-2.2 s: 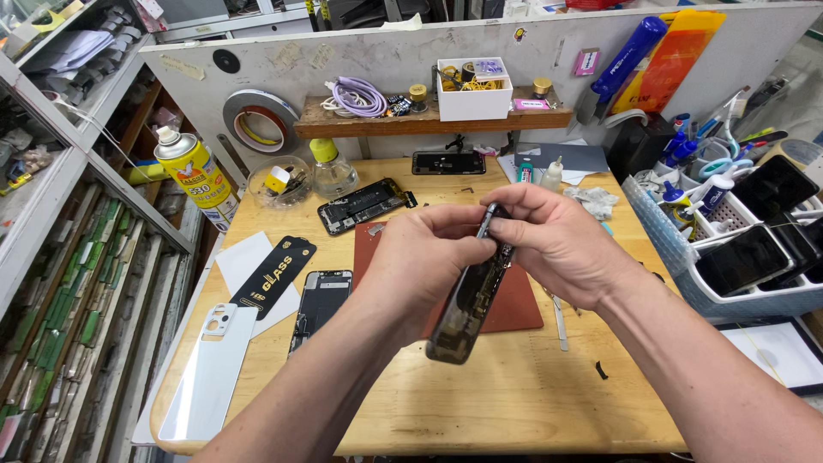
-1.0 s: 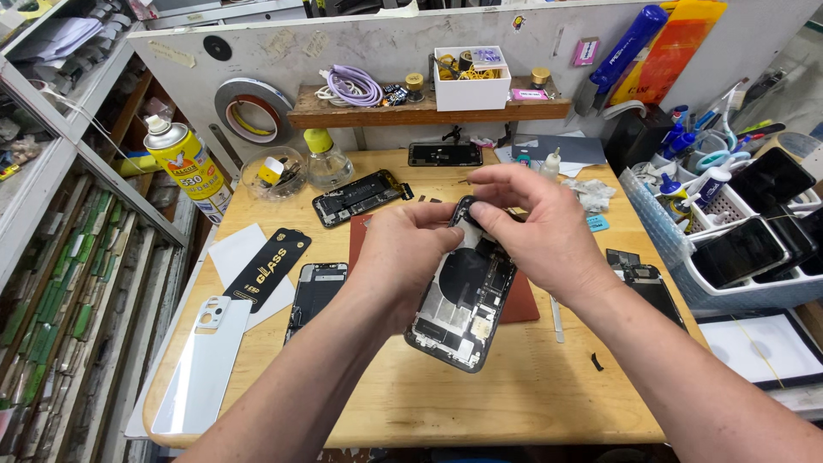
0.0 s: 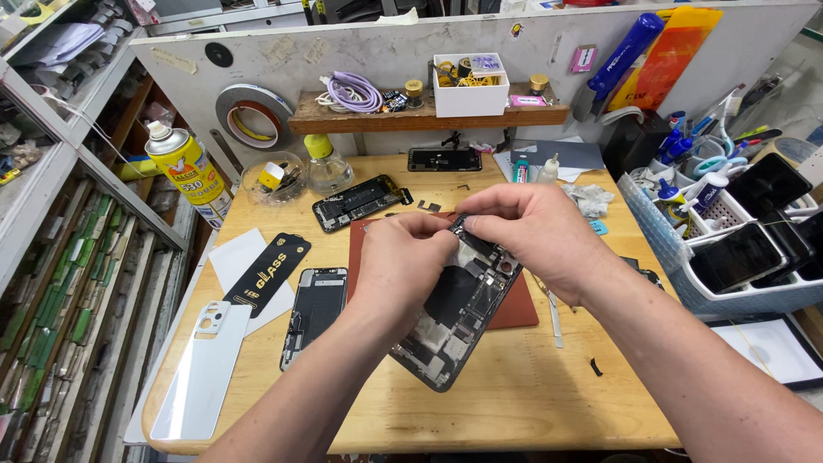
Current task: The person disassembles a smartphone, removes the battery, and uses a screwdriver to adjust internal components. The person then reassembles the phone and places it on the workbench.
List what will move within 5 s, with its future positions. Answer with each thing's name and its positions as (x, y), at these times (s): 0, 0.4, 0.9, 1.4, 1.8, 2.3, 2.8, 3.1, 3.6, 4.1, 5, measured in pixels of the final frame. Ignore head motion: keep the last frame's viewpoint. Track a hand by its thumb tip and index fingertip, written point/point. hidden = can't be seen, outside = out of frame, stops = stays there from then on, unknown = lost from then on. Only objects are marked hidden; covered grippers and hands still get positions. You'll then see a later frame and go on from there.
right hand: (471, 226)/(458, 216) (476, 218)/(462, 217) (464, 232)/(461, 220) (465, 229)/(464, 216) (463, 234)/(460, 219) (464, 229)/(461, 211) (465, 227)/(460, 216) (460, 232)/(456, 216) (461, 234)/(457, 229) (467, 197)/(444, 225) (471, 189)/(436, 231)

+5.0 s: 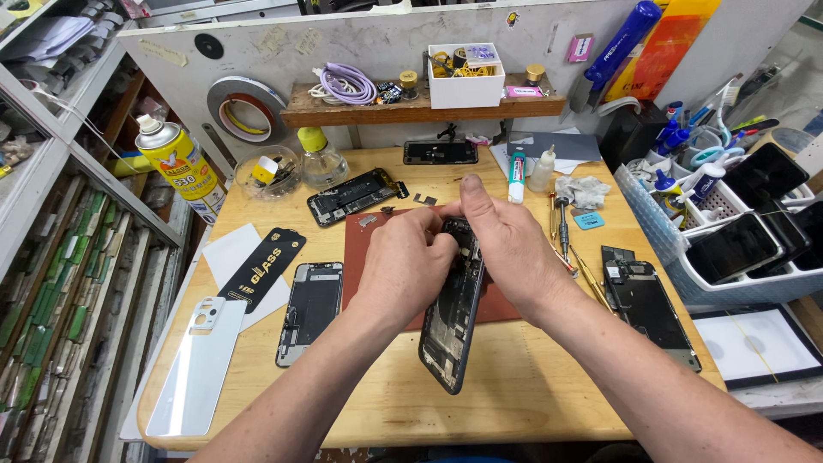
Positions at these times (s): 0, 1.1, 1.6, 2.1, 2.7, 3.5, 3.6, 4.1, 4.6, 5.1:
opened smartphone chassis with exposed internals: (453, 302) (457, 308) (453, 308) (460, 308) (447, 302) (437, 308) (438, 309) (438, 309) (447, 296) (459, 289)
left hand: (446, 236)/(441, 235) (446, 243)/(439, 246) (439, 241)/(436, 243) (440, 246)/(448, 251) (433, 243)/(422, 239) (432, 247)/(420, 249) (432, 247)/(420, 249) (431, 246)/(422, 248) (433, 238)/(438, 221) (453, 251)/(456, 219)
right hand: (470, 179)/(434, 222) (470, 177)/(437, 229) (464, 188)/(437, 222) (470, 184)/(444, 232) (458, 214)/(445, 226) (451, 229)/(449, 232) (450, 231)/(448, 235) (452, 231)/(448, 234) (481, 218)/(468, 235) (473, 228)/(462, 218)

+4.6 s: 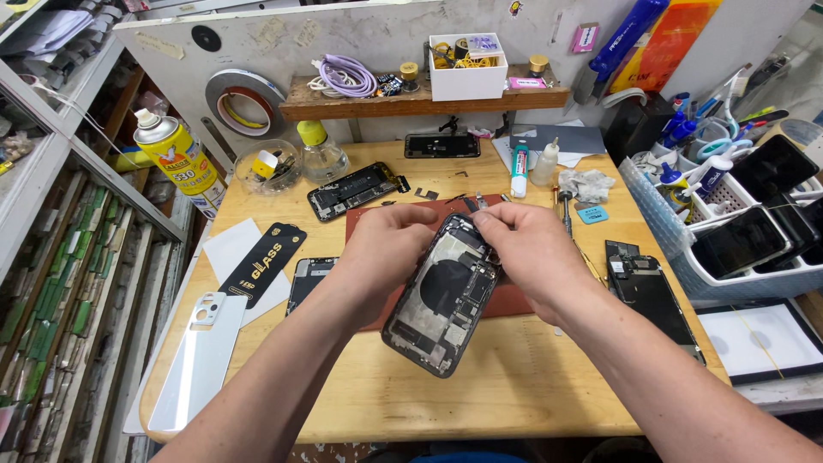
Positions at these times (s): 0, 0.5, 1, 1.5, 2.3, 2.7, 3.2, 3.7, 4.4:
opened smartphone chassis with exposed internals: (445, 295) (456, 287) (472, 291) (474, 295) stops
left hand: (430, 236)/(435, 219) (450, 249)/(453, 216) (468, 221)/(475, 226) (465, 219)/(472, 225) (464, 222)/(467, 229) (468, 228)/(466, 233) (462, 225)/(461, 229) (459, 226)/(460, 229) (461, 238)/(462, 243)
right hand: (478, 215)/(465, 232) (470, 225)/(459, 215) (490, 221)/(477, 212) (485, 221)/(472, 214) (484, 223)/(473, 216) (481, 224)/(470, 219) (480, 225)/(469, 219) (479, 224)/(468, 217) (474, 237)/(466, 229)

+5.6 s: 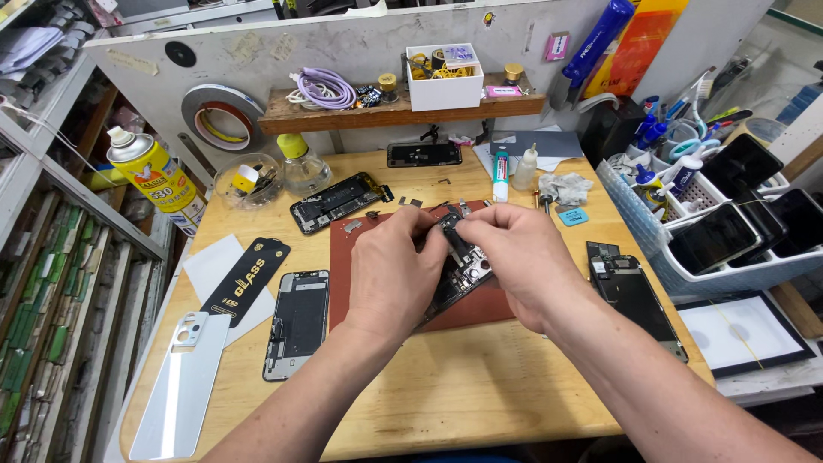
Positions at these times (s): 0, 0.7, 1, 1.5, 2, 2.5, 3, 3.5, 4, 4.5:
opened smartphone chassis with exposed internals: (444, 273) (407, 283) stops
left hand: (438, 227)/(429, 226) (436, 263)/(418, 263) (440, 273)/(426, 275) (442, 274)/(426, 276) (441, 274)/(426, 277) (436, 279)/(424, 278) (438, 282)/(427, 278) (441, 274)/(427, 276) stops
right hand: (459, 223)/(458, 228) (464, 280)/(463, 259) (458, 273)/(444, 237) (465, 274)/(437, 237) (466, 273)/(437, 243) (451, 265)/(440, 257) (456, 271)/(438, 271) (459, 274)/(429, 249) (459, 269)/(432, 245) (456, 262)/(434, 245)

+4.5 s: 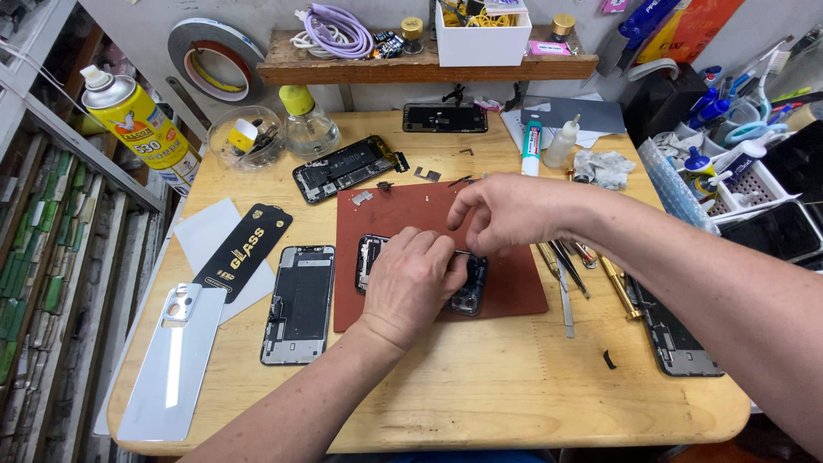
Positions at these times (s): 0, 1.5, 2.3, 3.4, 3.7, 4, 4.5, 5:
opened smartphone chassis with exposed internals: (420, 274) (413, 261) (404, 278) (407, 284) (411, 283) (415, 281) (425, 288) (426, 292)
gold precision screwdriver with purple cap: (548, 260) (548, 260) (548, 260) (548, 260) (548, 260) (544, 249) (569, 228) (516, 246)
left hand: (463, 258)/(444, 261) (434, 231)/(411, 238) (425, 248)/(404, 246) (432, 324)/(405, 258) (433, 310)/(408, 246) (434, 310)/(410, 268) (436, 333)/(402, 289) (383, 249)/(385, 243)
right hand: (479, 250)/(454, 227) (471, 237)/(471, 239) (537, 221)/(539, 221) (540, 257)/(554, 247) (549, 244)/(557, 233) (544, 266)/(553, 257) (561, 229)/(568, 205) (540, 225)/(541, 229)

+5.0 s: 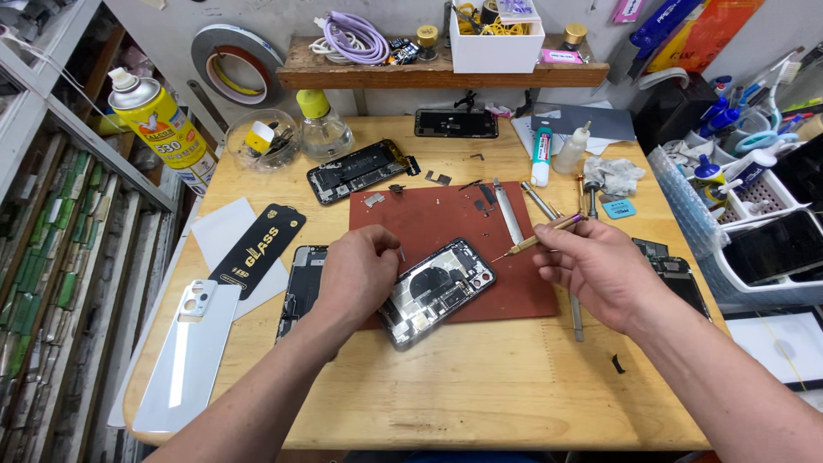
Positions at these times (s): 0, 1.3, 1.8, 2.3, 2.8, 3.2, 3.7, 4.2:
opened smartphone chassis with exposed internals: (433, 292) (431, 296) (431, 294) (433, 295) (431, 297) (430, 297) (430, 292) (429, 266)
gold precision screwdriver with purple cap: (536, 238) (523, 255) (532, 252) (545, 252) (545, 253) (545, 252) (545, 245) (531, 239)
left hand: (392, 249)/(394, 244) (430, 257)/(428, 258) (424, 265)/(418, 262) (427, 255)/(421, 260) (435, 254)/(424, 260) (419, 256)/(419, 252) (440, 338)/(416, 273) (431, 291)/(416, 278)
right hand: (548, 228)/(548, 232) (523, 268)/(514, 259) (538, 254)/(519, 250) (546, 252)/(528, 262) (545, 254)/(528, 263) (541, 256)/(527, 263) (516, 255)/(520, 268) (512, 248)/(523, 234)

